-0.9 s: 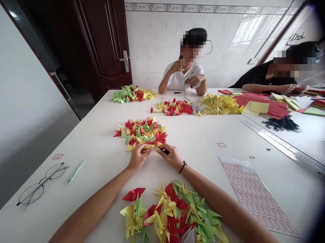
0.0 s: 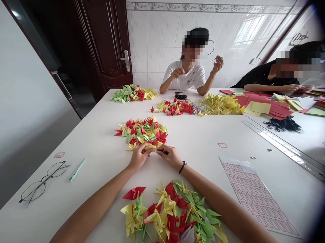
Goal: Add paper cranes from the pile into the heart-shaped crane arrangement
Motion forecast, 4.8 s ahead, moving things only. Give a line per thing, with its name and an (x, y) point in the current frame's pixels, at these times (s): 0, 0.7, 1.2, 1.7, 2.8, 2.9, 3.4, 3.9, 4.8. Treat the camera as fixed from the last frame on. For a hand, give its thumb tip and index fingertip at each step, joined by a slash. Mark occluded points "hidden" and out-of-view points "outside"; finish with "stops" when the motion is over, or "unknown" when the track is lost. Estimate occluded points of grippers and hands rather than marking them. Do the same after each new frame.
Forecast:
left hand: (153, 149)/(152, 146) (154, 149)/(153, 146) (153, 149)/(152, 146) (153, 149)/(153, 147) (150, 152)/(150, 150) stops
right hand: (157, 151)/(157, 152) (157, 152)/(157, 153) (157, 151)/(157, 153) (157, 151)/(158, 154) (157, 155)/(156, 154) stops

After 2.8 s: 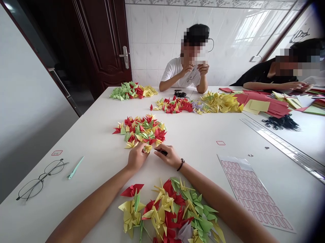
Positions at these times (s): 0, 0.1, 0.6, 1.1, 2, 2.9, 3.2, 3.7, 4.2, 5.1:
yellow paper crane: (148, 149) (148, 149) (149, 150) (149, 151) (150, 151) (150, 151) (150, 150) (145, 142) stops
left hand: (148, 150)/(149, 147) (148, 150)/(149, 148) (148, 150)/(149, 149) (147, 151)/(151, 149) (147, 151)/(150, 150) (147, 151)/(150, 150) (147, 151)/(149, 150) (149, 147)/(148, 150) (148, 146)/(140, 154) (159, 201)/(167, 186)
right hand: (155, 152)/(155, 152) (154, 153)/(155, 152) (154, 155)/(153, 152) (155, 154)/(154, 152) (153, 153)/(155, 154) (153, 152)/(155, 154) (154, 152)/(156, 153) (156, 149)/(158, 148) stops

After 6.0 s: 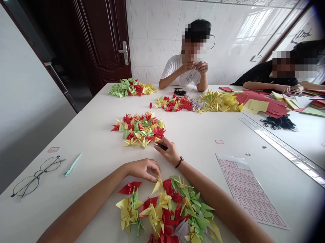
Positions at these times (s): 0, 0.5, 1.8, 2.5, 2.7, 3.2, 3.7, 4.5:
yellow paper crane: (157, 185) (153, 152) (150, 146) (145, 143) (145, 143) (145, 146) stops
left hand: (157, 182)/(161, 180) (154, 152)/(155, 152) (151, 148)/(148, 143) (147, 145)/(146, 143) (147, 145)/(146, 144) (149, 147)/(148, 143) stops

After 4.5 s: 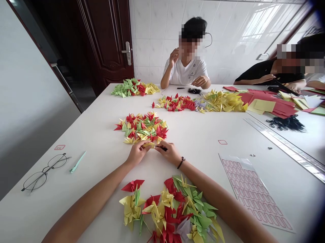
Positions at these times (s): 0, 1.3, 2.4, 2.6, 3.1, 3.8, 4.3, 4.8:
left hand: (152, 146)/(151, 143) (152, 146)/(149, 143) (147, 148)/(149, 145) (147, 149)/(150, 145) stops

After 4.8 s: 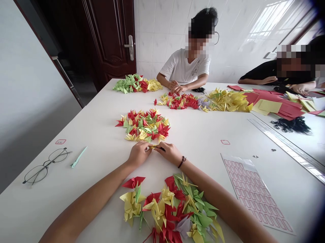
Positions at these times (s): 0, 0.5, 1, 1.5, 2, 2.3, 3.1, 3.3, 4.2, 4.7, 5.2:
yellow paper crane: (152, 147) (151, 144) (148, 140) (148, 138) (152, 141) (152, 141) (152, 141) (152, 141) hidden hidden hidden
red paper crane: (170, 182) (170, 182) (170, 182) (170, 182) (170, 182) (170, 183) (169, 165) (167, 159) (158, 152) (149, 142) (151, 144)
green paper crane: hidden hidden hidden (178, 181) (178, 181) (178, 181) (170, 171) stops
left hand: (149, 148)/(153, 146) (150, 146)/(151, 146) (153, 144)/(148, 135) (150, 143)/(145, 130) (169, 173)/(168, 171) (172, 191)/(173, 177) (168, 167)/(165, 165) (165, 161)/(164, 159) (159, 152)/(157, 150) (152, 142)/(150, 140) (152, 141)/(149, 142)

